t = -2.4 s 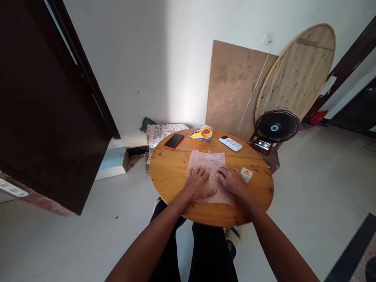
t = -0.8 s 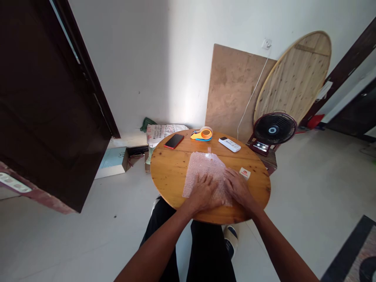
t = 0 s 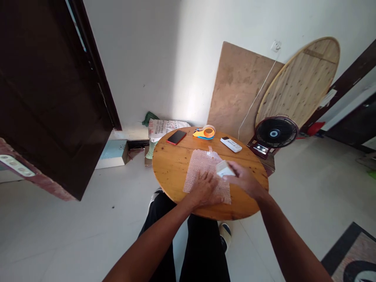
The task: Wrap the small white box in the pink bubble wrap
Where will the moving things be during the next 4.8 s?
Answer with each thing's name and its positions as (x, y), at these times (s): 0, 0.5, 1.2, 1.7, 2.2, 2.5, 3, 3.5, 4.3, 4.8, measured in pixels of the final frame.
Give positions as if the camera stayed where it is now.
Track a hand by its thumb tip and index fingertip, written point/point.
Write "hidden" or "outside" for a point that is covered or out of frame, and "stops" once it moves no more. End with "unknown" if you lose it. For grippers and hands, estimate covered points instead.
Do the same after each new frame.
small white box: (223, 168) (217, 169) (211, 172) (210, 173) (210, 173) (210, 173) (210, 173) (211, 173) (211, 182) (211, 182)
pink bubble wrap: (207, 175) (207, 175) (207, 175) (207, 175) (205, 175) (206, 175) (208, 167) (210, 167) (211, 176) (210, 176)
left hand: (224, 200)/(220, 179) (219, 192)/(219, 178) (201, 184)/(202, 173) (201, 184)/(202, 173) (192, 178)/(196, 170) (197, 179)/(199, 175) (206, 181)/(207, 178) (207, 171)/(207, 169) (207, 178)/(205, 178) (207, 176)/(204, 178)
right hand: (225, 177)/(221, 164) (216, 173)/(214, 165) (212, 178)/(212, 167) (211, 180)/(210, 168) (217, 190)/(215, 177) (219, 198)/(214, 193) (219, 183)/(217, 182) (219, 174)/(217, 175) (220, 181)/(219, 186) (219, 179)/(221, 184)

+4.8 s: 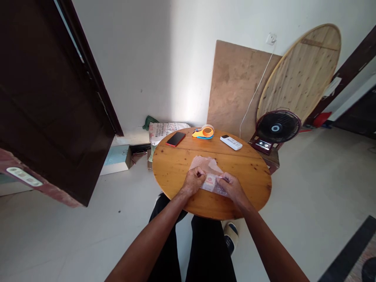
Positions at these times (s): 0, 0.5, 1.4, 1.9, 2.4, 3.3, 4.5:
left hand: (206, 176)/(203, 178) (204, 178)/(207, 174) (191, 173)/(187, 172) (194, 181)/(193, 180) (201, 176)/(200, 176) (205, 179)/(210, 181) (210, 183)/(209, 186)
right hand: (218, 178)/(220, 183) (220, 179)/(218, 178) (214, 184)/(207, 179) (214, 185)/(205, 178) (209, 184)/(203, 181) (213, 187)/(208, 182) (220, 182)/(221, 175)

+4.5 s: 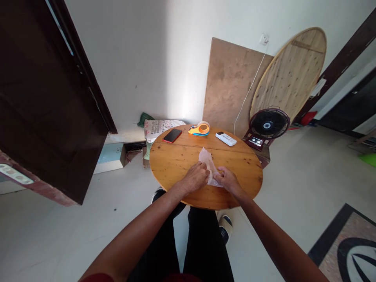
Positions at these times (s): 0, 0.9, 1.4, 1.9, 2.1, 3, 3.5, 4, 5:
left hand: (207, 177)/(206, 179) (208, 178)/(208, 179) (205, 178)/(209, 171) (204, 174)/(205, 165) (208, 172)/(206, 168) (205, 176)/(207, 172) (206, 176)/(207, 171) (206, 176)/(209, 171) (206, 176)/(207, 175)
right hand: (216, 176)/(217, 170) (211, 167)/(211, 164) (211, 167)/(208, 165) (209, 178)/(206, 165) (209, 179)/(205, 165) (212, 164)/(206, 163) (206, 158)/(205, 160) (203, 159)/(200, 156) unknown

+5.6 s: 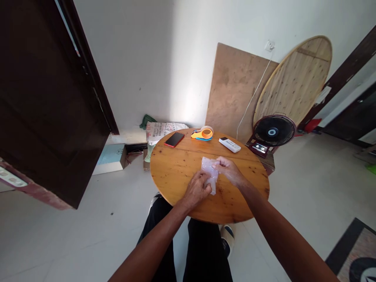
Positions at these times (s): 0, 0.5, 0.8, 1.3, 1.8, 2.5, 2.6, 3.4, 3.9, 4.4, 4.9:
small white box: hidden hidden hidden hidden hidden (207, 192) (207, 192) (208, 185) stops
pink bubble wrap: (210, 173) (210, 179) (210, 184) (208, 188) (207, 189) (208, 185) stops
left hand: (208, 185)/(211, 178) (207, 184)/(202, 168) (205, 185)/(206, 176) (201, 188)/(208, 180) (202, 192)/(212, 179) (209, 185)/(209, 184) (208, 183)/(210, 181) (207, 180)/(208, 175) (207, 179)/(208, 174) (208, 179)/(207, 177) (207, 189)/(209, 176)
right hand: (213, 165)/(217, 167) (215, 177)/(218, 178) (216, 183)/(219, 186) (216, 192)/(216, 195) (216, 193)/(215, 196) (213, 185)/(212, 177) (212, 183)/(211, 176) (207, 190)/(208, 178) stops

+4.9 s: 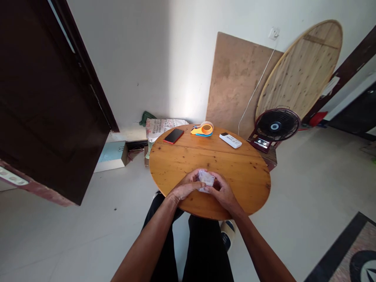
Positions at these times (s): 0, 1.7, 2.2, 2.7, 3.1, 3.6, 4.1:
left hand: (206, 186)/(208, 172) (208, 171)/(204, 159) (206, 169)/(202, 158) (204, 168)/(204, 159) (205, 168)/(207, 164) stops
right hand: (207, 186)/(208, 174) (209, 163)/(210, 169) (208, 166)/(206, 171) (208, 179)/(205, 170) (211, 182)/(206, 174) stops

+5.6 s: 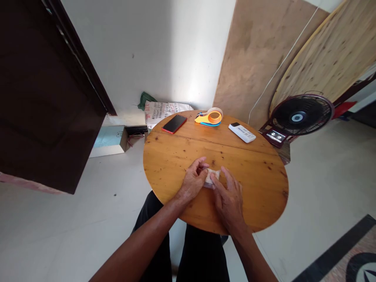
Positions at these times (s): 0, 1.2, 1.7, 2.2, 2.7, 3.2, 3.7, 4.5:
right hand: (219, 187)/(210, 176) (219, 186)/(214, 174) (214, 184)/(214, 170) (221, 186)/(218, 173) (222, 188)/(222, 177) (225, 188)/(222, 176) (228, 181)/(228, 171) (216, 162)/(213, 154)

